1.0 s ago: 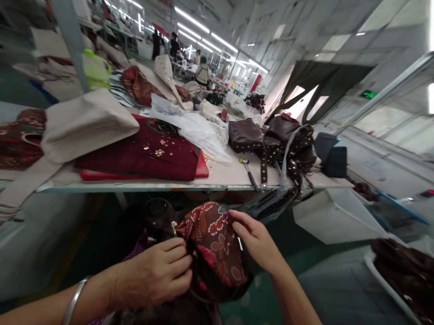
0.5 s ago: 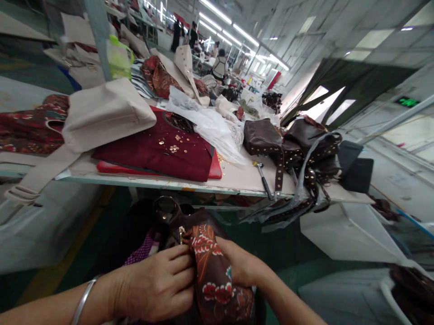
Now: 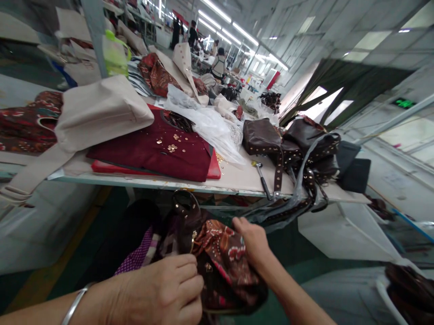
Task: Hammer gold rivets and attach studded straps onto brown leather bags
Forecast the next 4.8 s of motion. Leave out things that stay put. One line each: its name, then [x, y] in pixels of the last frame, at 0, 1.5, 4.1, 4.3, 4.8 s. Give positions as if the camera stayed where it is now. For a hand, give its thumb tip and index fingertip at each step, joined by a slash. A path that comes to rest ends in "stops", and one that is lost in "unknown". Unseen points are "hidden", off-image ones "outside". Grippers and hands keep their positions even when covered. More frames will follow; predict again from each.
brown leather bag with floral lining: [214, 262] [190, 242] [192, 204] [192, 222] [196, 231]
thin brown leather strip: hidden hidden [190, 138] [196, 179] [200, 209]
left hand: [197, 310]/[193, 308] [188, 285]/[181, 281] [175, 216]/[170, 216] [177, 208]/[169, 214] [184, 214]/[172, 220]
right hand: [235, 230]/[234, 229] [219, 227]/[214, 220] [197, 141]/[197, 146] [213, 178]/[207, 176] [221, 212]/[212, 207]

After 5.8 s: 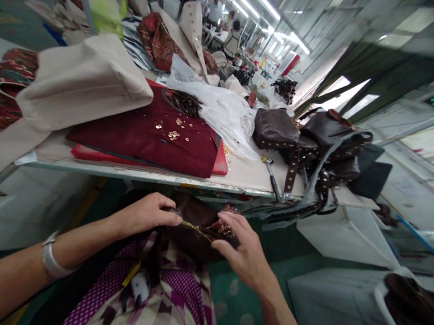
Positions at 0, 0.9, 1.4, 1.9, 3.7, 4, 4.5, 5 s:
brown leather bag with floral lining: [197, 233] [202, 198] [200, 194] [216, 193] [200, 207] [206, 192] [199, 196] [187, 215]
small hammer with yellow tip: [273, 179] [273, 179] [273, 179] [271, 173] hidden [282, 170] [277, 179] [277, 179]
left hand: [182, 219]/[169, 225] [196, 171]/[206, 162] [200, 171]/[209, 165] [193, 172]/[209, 165] [198, 178]/[209, 169] [197, 168]/[207, 161] [184, 173]/[178, 165] [174, 200]/[166, 200]
right hand: [215, 243]/[218, 217] [208, 168]/[210, 169] [211, 176]/[210, 166] [273, 180]/[276, 180] unknown

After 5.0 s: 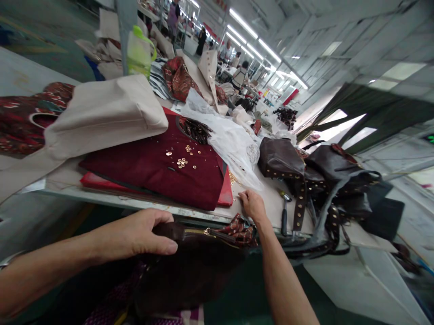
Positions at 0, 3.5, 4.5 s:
brown leather bag with floral lining: [190, 266] hidden [237, 292]
right hand: [241, 193]/[242, 198] [204, 198]/[204, 198] outside

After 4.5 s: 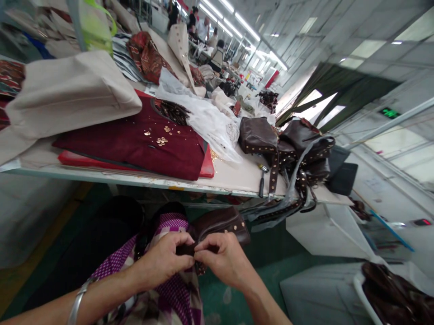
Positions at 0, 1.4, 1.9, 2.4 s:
brown leather bag with floral lining: [216, 230] [223, 237] hidden hidden
right hand: [197, 254]/[193, 257] [228, 250]/[224, 247] unknown

